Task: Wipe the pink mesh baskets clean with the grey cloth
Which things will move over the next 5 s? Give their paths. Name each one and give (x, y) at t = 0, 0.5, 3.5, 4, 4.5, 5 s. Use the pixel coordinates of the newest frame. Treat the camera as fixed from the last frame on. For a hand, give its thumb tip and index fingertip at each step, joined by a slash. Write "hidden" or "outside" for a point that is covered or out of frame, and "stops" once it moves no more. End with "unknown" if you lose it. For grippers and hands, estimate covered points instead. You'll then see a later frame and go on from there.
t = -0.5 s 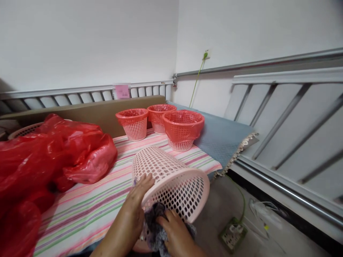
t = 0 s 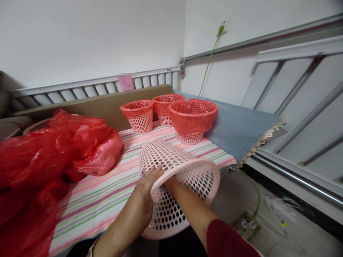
pink mesh basket: (175, 183) (177, 184) (173, 185) (173, 182) (176, 184) (157, 183)
grey cloth: (170, 226) (175, 230) (172, 227) (175, 230) (178, 232) (166, 223)
left hand: (148, 196)/(162, 171) (151, 201)/(164, 172) (152, 203)/(153, 172) (150, 201)/(165, 174) (155, 201)/(172, 175) (144, 185)/(151, 159)

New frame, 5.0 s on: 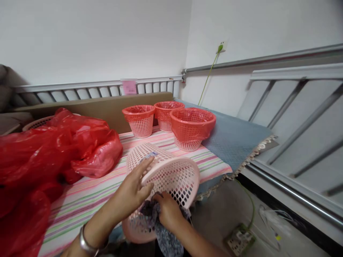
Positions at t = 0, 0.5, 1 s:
grey cloth: (163, 228) (168, 230) (173, 231)
left hand: (147, 187)/(154, 161) (139, 193)/(160, 165) (154, 181)/(171, 158)

